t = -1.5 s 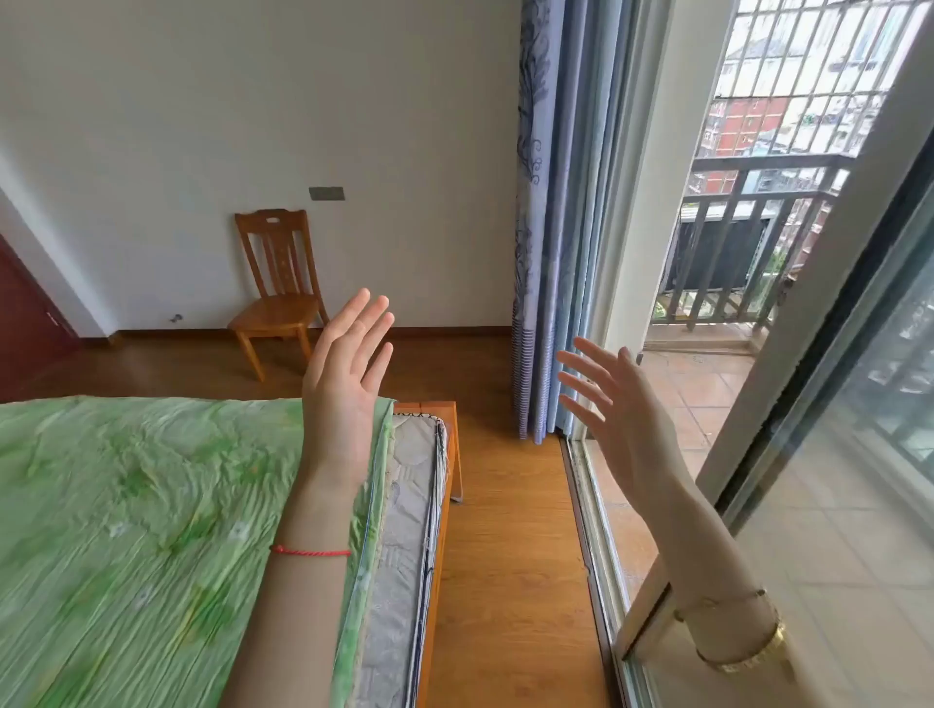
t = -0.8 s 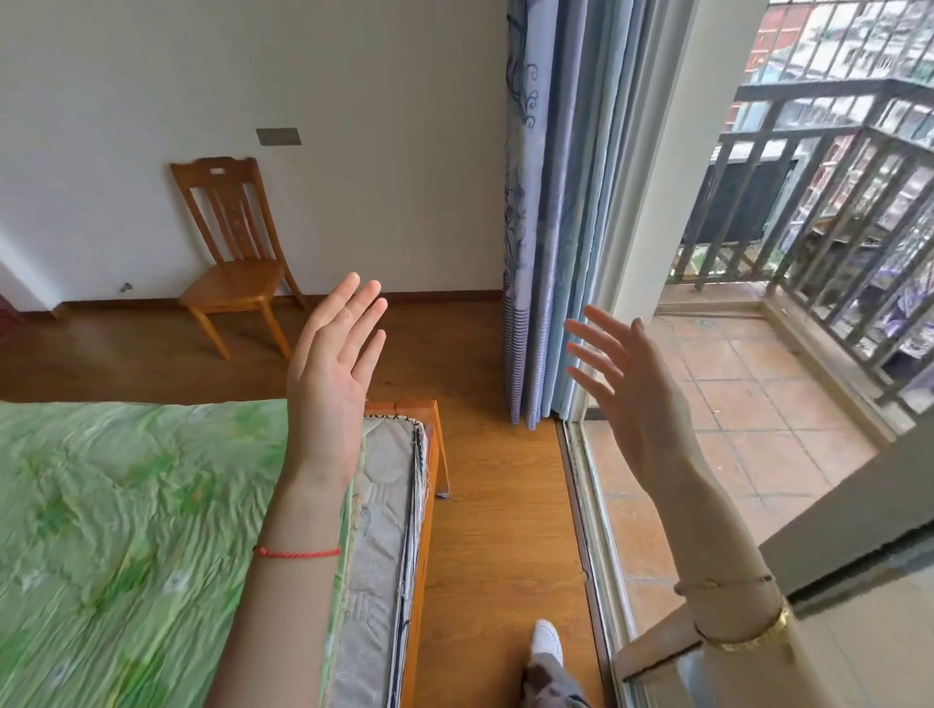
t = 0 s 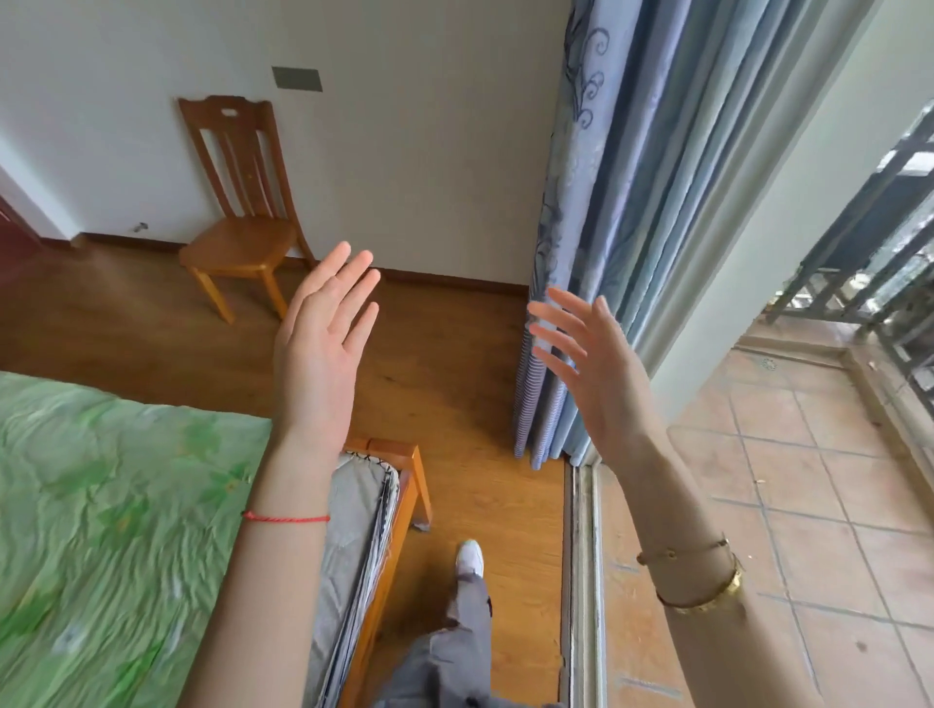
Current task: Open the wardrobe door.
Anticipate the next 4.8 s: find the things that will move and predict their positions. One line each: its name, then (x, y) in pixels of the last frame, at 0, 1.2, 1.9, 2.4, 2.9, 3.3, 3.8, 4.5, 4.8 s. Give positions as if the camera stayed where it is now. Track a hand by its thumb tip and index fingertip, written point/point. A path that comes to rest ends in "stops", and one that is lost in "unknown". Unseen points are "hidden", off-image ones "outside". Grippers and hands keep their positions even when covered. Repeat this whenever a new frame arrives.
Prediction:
left hand: (331, 281)/(352, 244) (314, 133)/(301, 140) (190, 154)/(184, 153) (80, 150)/(76, 152) outside outside outside outside outside
right hand: (596, 301)/(548, 288) (429, 109)/(407, 119) (298, 123)/(280, 133) (199, 115)/(182, 126) (78, 118)/(61, 129) outside outside outside outside

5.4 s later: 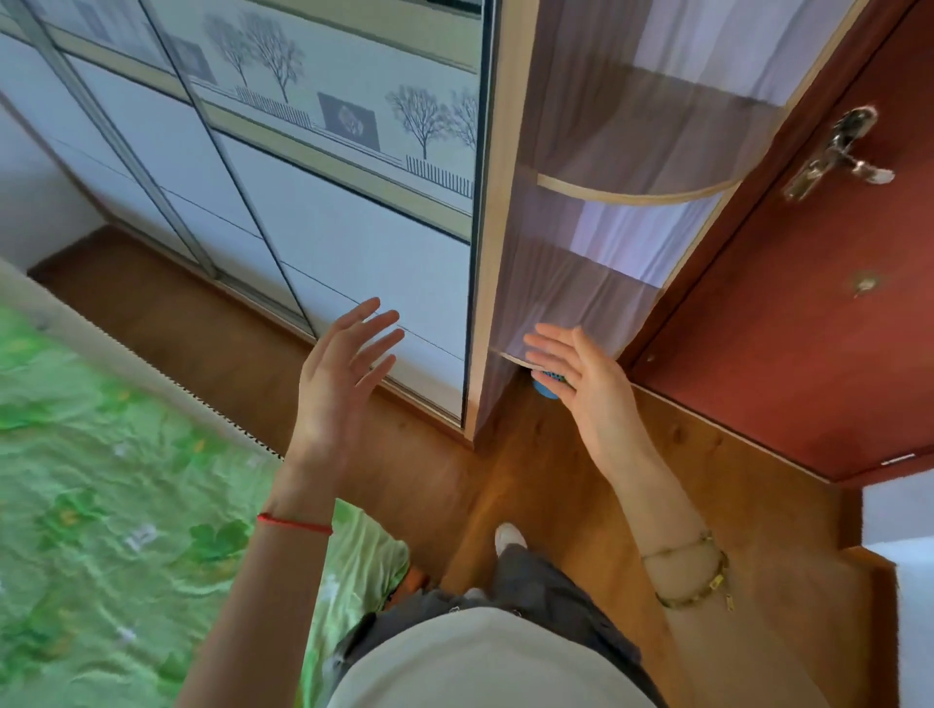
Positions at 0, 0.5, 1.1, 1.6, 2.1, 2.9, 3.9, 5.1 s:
sliding wardrobe door with tree pattern: (168, 124) (168, 124) (168, 124) (168, 124) (168, 124) (168, 124) (117, 5) outside
left hand: (361, 327)/(380, 303) (289, 268)/(295, 247) (87, 245)/(91, 227) outside outside outside outside outside
right hand: (572, 331)/(535, 327) (444, 215)/(417, 232) (256, 180)/(237, 199) (134, 136)/(121, 156) (87, 67)/(76, 84) (69, 11)/(62, 19) outside outside

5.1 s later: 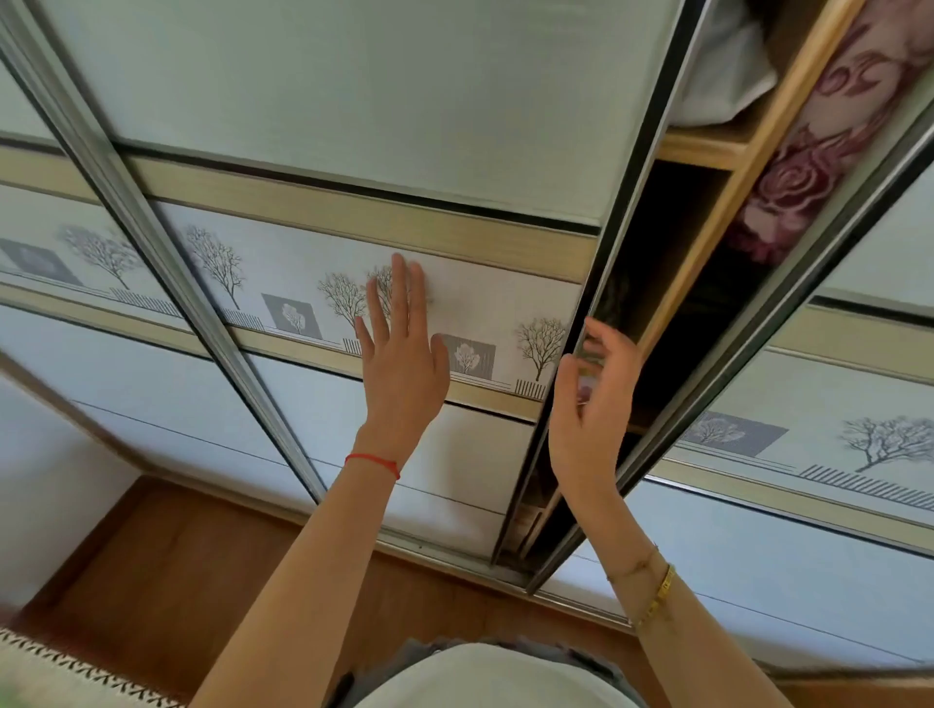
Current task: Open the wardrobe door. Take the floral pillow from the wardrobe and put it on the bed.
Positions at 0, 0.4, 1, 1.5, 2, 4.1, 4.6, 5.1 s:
sliding wardrobe door with tree pattern: (379, 292) (345, 273) (300, 269) (263, 258) (215, 241) (185, 228) stops
floral pillow: (587, 382) (587, 382) (587, 382) (587, 382) (587, 382) (587, 382) (412, 236) (408, 235)
left hand: (432, 338)/(407, 273) (391, 320)/(371, 280) (421, 330)/(405, 287) (364, 324)/(342, 294) (284, 317)/(281, 279) unknown
right hand: (565, 358)/(586, 322) (515, 318)/(527, 293) (429, 286)/(433, 274) (342, 263)/(359, 248) (255, 246)/(275, 234) (524, 324)/(518, 340) (523, 314)/(517, 332) (495, 312)/(485, 321)

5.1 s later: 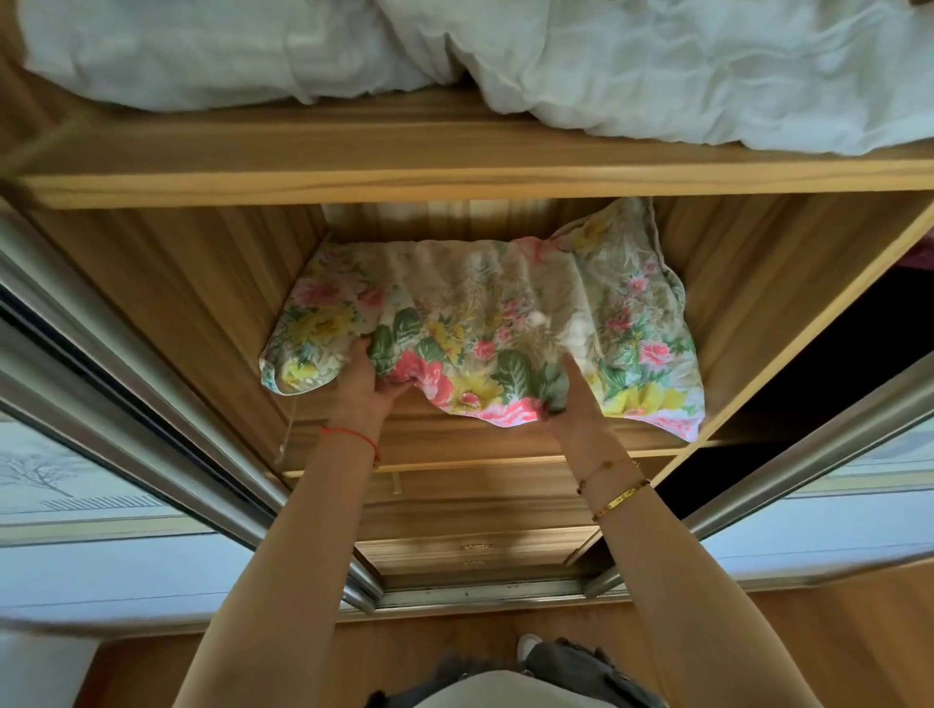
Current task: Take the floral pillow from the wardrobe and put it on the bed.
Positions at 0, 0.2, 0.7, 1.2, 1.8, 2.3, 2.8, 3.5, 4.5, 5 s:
floral pillow: (485, 324) (485, 326) (488, 324) (493, 363) (495, 454) (500, 539) outside outside hidden hidden
left hand: (377, 335)/(394, 339) (383, 337)/(392, 345) (400, 347)/(405, 349) (388, 410)/(393, 401) (413, 588)/(424, 579) outside outside outside unknown
right hand: (553, 363)/(534, 372) (534, 345)/(499, 357) (537, 369)/(536, 370) (548, 459)/(564, 419) (634, 584)/(648, 531) (713, 667)/(696, 593) outside/(600, 688) outside outside unknown

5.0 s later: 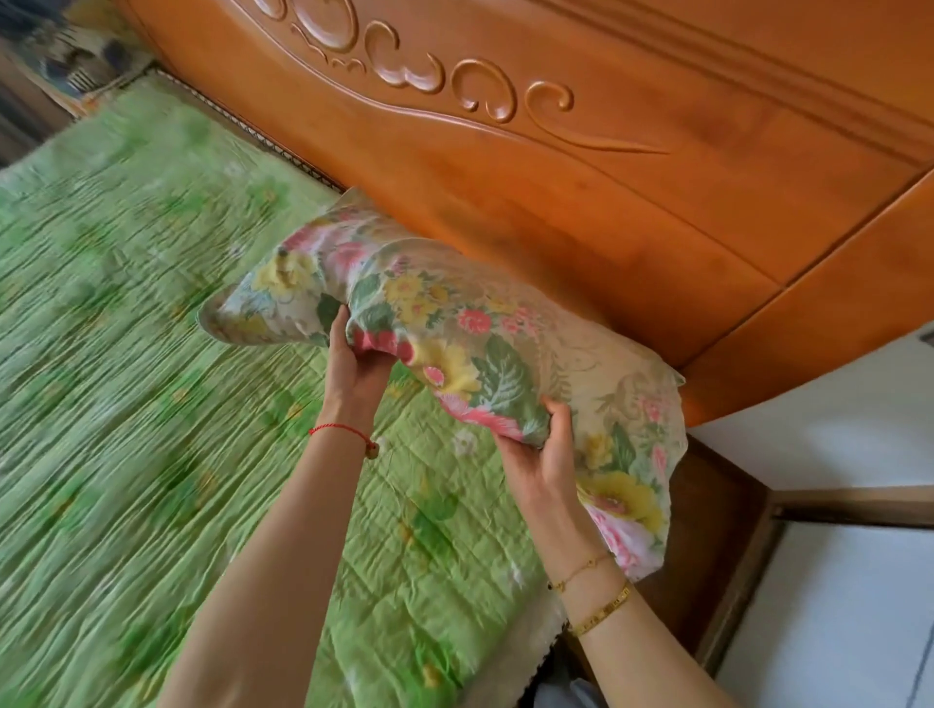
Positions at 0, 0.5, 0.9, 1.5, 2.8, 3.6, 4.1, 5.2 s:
floral pillow: (460, 336) (439, 346) (434, 372) (437, 388) (448, 390) (460, 375) (451, 380) (453, 371)
left hand: (356, 307)/(382, 302) (348, 317)/(371, 312) (331, 358)/(351, 353) (326, 398)/(312, 396) (434, 262)/(441, 268) (425, 360)/(429, 342) (381, 377)/(371, 340) (366, 410)/(364, 413)
right hand: (535, 393)/(513, 373) (478, 392)/(473, 382) (452, 440)/(437, 442) (463, 472)/(443, 500) (569, 343)/(568, 348) (521, 408)/(537, 387) (505, 465)/(549, 441) (475, 510)/(488, 457)

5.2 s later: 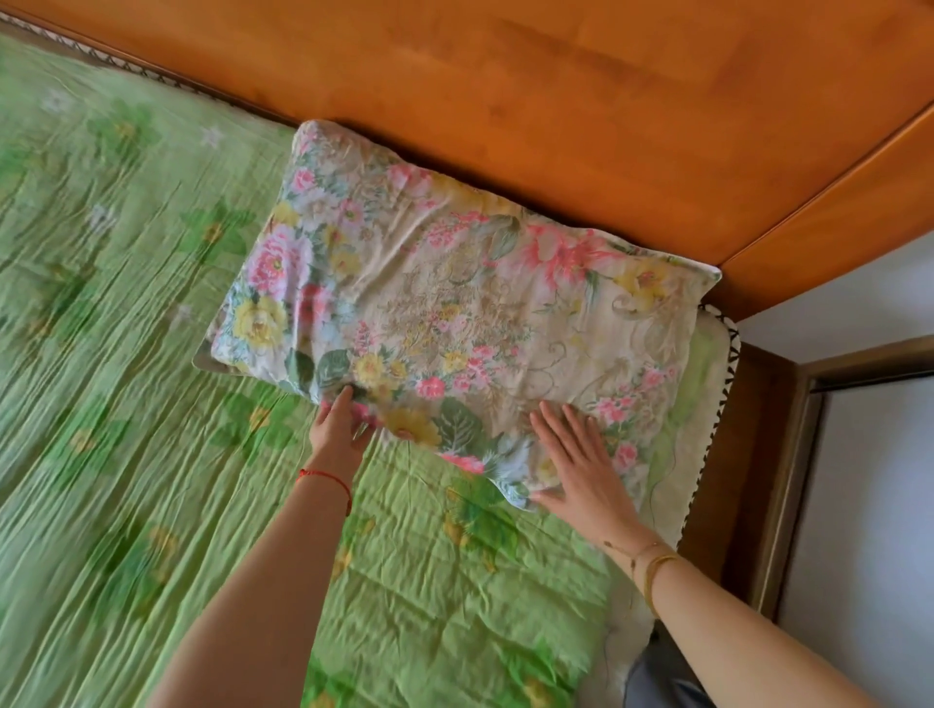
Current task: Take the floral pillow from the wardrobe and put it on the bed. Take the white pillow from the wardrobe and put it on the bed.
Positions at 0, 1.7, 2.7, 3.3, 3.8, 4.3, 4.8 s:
left hand: (358, 394)/(357, 399) (309, 401)/(318, 397) (279, 407)/(277, 401) (361, 474)/(358, 456) (548, 578)/(544, 545) unknown
right hand: (539, 483)/(542, 412) (584, 511)/(568, 530) (528, 519)/(525, 520) (543, 524)/(529, 527) (797, 635)/(748, 606) outside unknown

